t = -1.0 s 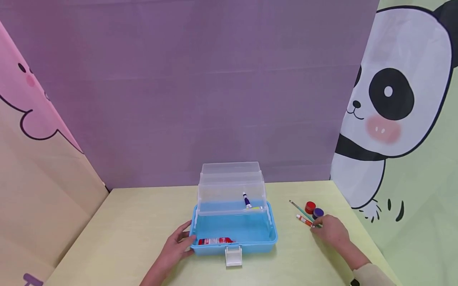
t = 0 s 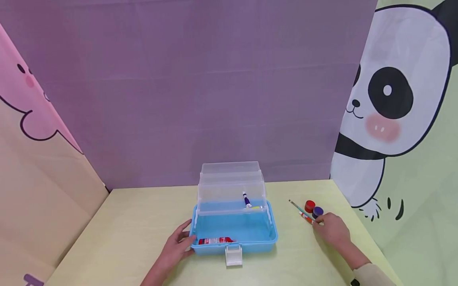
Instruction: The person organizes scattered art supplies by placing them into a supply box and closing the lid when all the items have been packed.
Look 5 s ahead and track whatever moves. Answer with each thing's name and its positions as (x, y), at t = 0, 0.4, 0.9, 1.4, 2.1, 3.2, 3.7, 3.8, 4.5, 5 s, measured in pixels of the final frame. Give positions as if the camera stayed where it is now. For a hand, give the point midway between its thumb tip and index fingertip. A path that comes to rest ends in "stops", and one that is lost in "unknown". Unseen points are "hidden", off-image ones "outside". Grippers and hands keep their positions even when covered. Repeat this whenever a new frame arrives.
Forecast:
orange paint tube: (307, 218) (308, 214) (306, 209) (296, 200) (285, 197) (271, 196) (268, 197) (266, 198) (261, 196) (257, 193)
right hand: (306, 222) (307, 219) (304, 212) (296, 205) (284, 201) (273, 199) (269, 200) (268, 200) (262, 197) (258, 196)

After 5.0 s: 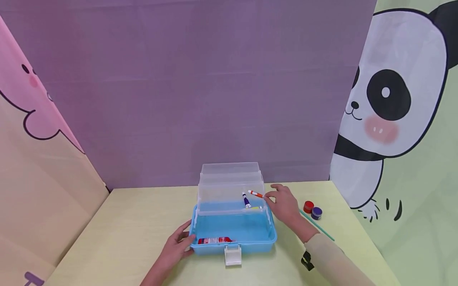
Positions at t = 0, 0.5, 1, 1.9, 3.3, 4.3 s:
right hand: (258, 197) (256, 196) (255, 196) (259, 198) (282, 200) (307, 210)

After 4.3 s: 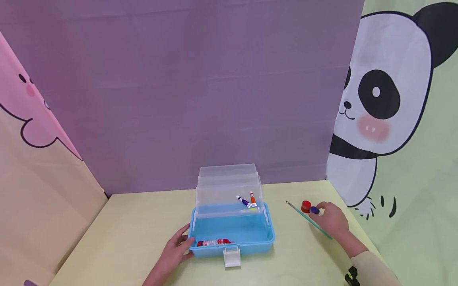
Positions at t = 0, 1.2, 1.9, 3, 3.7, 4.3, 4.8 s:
purple paint jar: (314, 212) (315, 212) (316, 210) (297, 194) (280, 187) (272, 182) (265, 178)
right hand: (305, 210) (306, 211) (308, 210) (289, 193) (272, 186) (264, 181) (258, 179)

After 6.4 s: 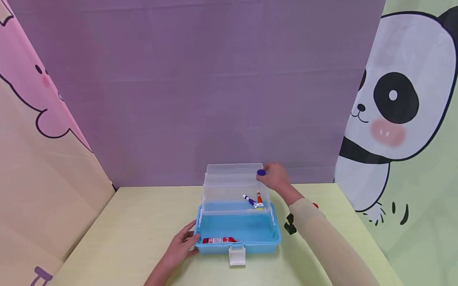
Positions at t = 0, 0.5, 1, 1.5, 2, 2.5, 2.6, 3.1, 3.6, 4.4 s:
red paint jar: (316, 206) (316, 206) (316, 206) (316, 206) (316, 206) (316, 206) (316, 206) (314, 209) (313, 209) (305, 203)
right hand: (253, 174) (255, 169) (269, 176) (285, 185) (298, 196) (303, 202) (303, 203) (305, 208) (304, 208) (296, 200)

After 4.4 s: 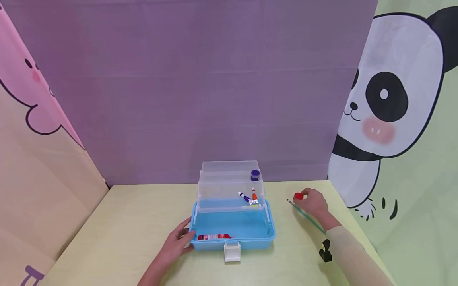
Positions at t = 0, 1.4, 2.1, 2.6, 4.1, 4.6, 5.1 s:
red paint jar: (298, 198) (266, 182) (253, 173) (250, 171) (248, 172) (247, 176) (247, 177)
right hand: (290, 197) (259, 182) (245, 173) (243, 172) (240, 173) (241, 175) (242, 176)

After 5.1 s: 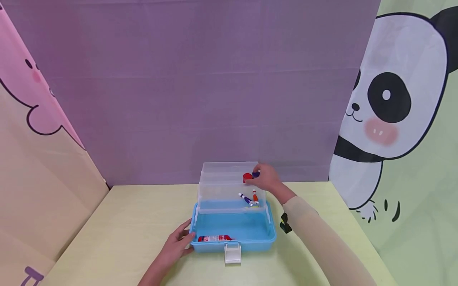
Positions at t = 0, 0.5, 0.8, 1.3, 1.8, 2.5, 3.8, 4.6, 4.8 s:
teal paintbrush: hidden hidden hidden (311, 221) (311, 221) (311, 221) (313, 222) (308, 215) (307, 211)
right hand: (243, 177) (255, 177) (265, 184) (283, 198) (295, 209) (312, 226) (321, 236) (318, 228) (318, 226)

